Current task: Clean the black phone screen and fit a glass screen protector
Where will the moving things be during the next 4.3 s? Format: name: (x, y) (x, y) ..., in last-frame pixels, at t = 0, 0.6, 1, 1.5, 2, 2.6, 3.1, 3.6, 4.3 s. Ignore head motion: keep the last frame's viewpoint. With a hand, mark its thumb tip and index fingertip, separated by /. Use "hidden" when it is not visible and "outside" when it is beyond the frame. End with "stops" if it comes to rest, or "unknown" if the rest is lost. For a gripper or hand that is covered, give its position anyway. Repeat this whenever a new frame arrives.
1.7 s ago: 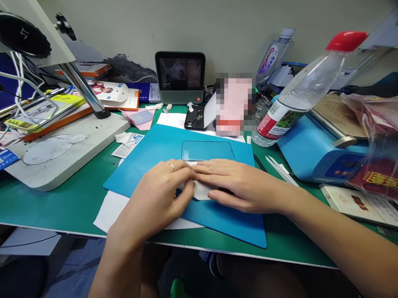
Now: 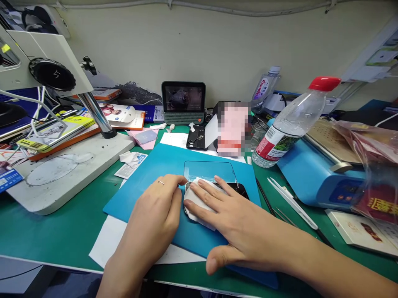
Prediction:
white cleaning wipe: (199, 203) (199, 201) (195, 202) (205, 209) (235, 207) (233, 204) (196, 201) (207, 202) (206, 203)
dark metal tweezers: (287, 219) (287, 219) (287, 219) (287, 219) (287, 219) (287, 219) (287, 219) (347, 286) (285, 196)
left hand: (177, 189)/(187, 186) (177, 188)/(187, 186) (177, 185)/(186, 180) (184, 185)/(188, 180) (196, 211)/(197, 185) (195, 211)/(196, 185) (197, 211)/(197, 184) (197, 207)/(200, 193) (198, 210)/(201, 194)
right hand: (203, 272)/(183, 201) (205, 271)/(183, 202) (199, 257)/(183, 193) (223, 269)/(196, 206) (256, 261)/(226, 200) (233, 266)/(223, 194) (175, 264)/(188, 195) (354, 286)/(365, 296) (288, 199)/(303, 217)

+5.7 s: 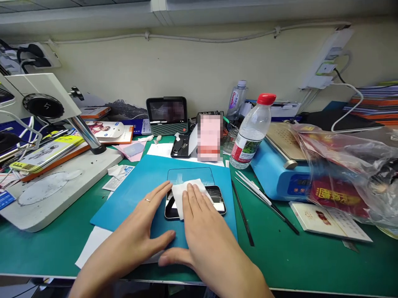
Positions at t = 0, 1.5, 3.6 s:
white cleaning wipe: (187, 194) (193, 189) (170, 188)
left hand: (166, 223)/(171, 184) (192, 213)/(188, 188) (176, 204)/(176, 187)
right hand: (152, 267)/(181, 192) (172, 234)/(171, 192) unknown

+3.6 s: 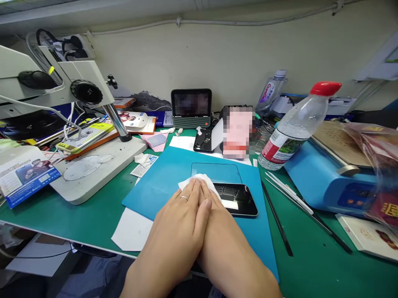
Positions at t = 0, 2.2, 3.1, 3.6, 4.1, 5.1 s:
white cleaning wipe: (199, 183) (200, 193) (253, 194) (218, 186) (197, 191) (252, 206)
left hand: (208, 200)/(204, 182) (214, 220)/(211, 208) (279, 217)/(262, 197) (233, 203)/(226, 186) (207, 213)/(206, 195) (291, 236)/(270, 220)

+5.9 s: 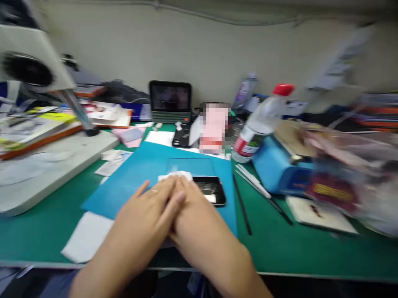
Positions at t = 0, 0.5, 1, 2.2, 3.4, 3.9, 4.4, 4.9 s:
white cleaning wipe: (176, 177) (177, 222) (138, 175) (152, 191) (158, 195) (152, 195) (157, 198) (153, 203)
glass screen protector: (190, 166) (190, 166) (190, 166) (191, 169) (194, 180) (193, 179) (194, 183) (195, 186)
left hand: (183, 198)/(186, 183) (173, 210)/(181, 203) (138, 173)/(145, 168) (150, 182)/(157, 192) (165, 185)/(163, 175) (145, 191)/(156, 201) (165, 191)/(156, 196) (165, 204)/(159, 190)
right hand: (156, 220)/(153, 194) (180, 212)/(177, 214) (212, 158)/(202, 152) (203, 153)/(199, 157) (195, 174)/(193, 176) (195, 181)/(193, 177) (195, 191)/(190, 171) (195, 196)/(192, 175)

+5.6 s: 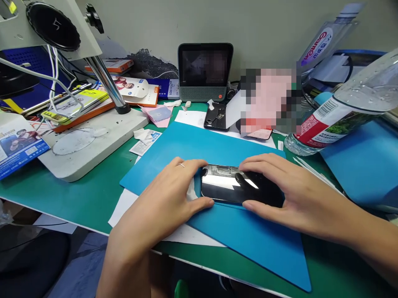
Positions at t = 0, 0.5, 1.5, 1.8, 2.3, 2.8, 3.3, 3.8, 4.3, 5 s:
white cleaning wipe: (192, 190) (192, 189) (191, 191) (190, 191) (191, 191) (194, 194) (197, 197) hidden hidden hidden
left hand: (208, 196)/(208, 165) (208, 192)/(208, 163) (211, 192)/(206, 164) (215, 193)/(206, 165) (214, 193)/(207, 165) (220, 197)/(208, 167) stops
right hand: (246, 204)/(239, 173) (246, 203)/(237, 167) (276, 211)/(252, 163) (278, 213)/(252, 163) (278, 213)/(251, 164) (268, 218)/(248, 163) (264, 222)/(255, 171) (265, 227)/(259, 173) (265, 228)/(258, 173) (266, 220)/(258, 175)

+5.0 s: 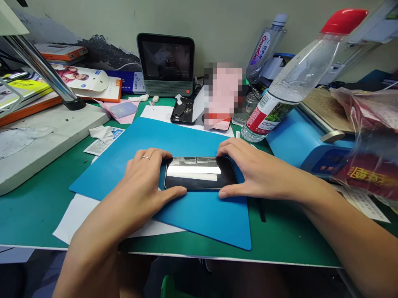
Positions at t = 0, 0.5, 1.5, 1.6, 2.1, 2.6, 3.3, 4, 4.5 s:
white cleaning wipe: hidden hidden hidden hidden hidden (159, 186) (148, 179) (170, 167) (164, 163)
left hand: (184, 183)/(172, 159) (185, 183)/(172, 160) (184, 182)/(173, 160) (185, 182)/(173, 159) (185, 182)/(173, 159) (184, 184)/(173, 146) (155, 178)/(154, 171) (167, 163)/(165, 169) (159, 159)/(157, 165)
right hand: (219, 196)/(217, 160) (222, 198)/(217, 160) (224, 198)/(217, 159) (225, 199)/(217, 159) (227, 200)/(216, 159) (225, 155)/(215, 152) (223, 155)/(213, 151) (220, 159)/(210, 152) (219, 161)/(210, 152)

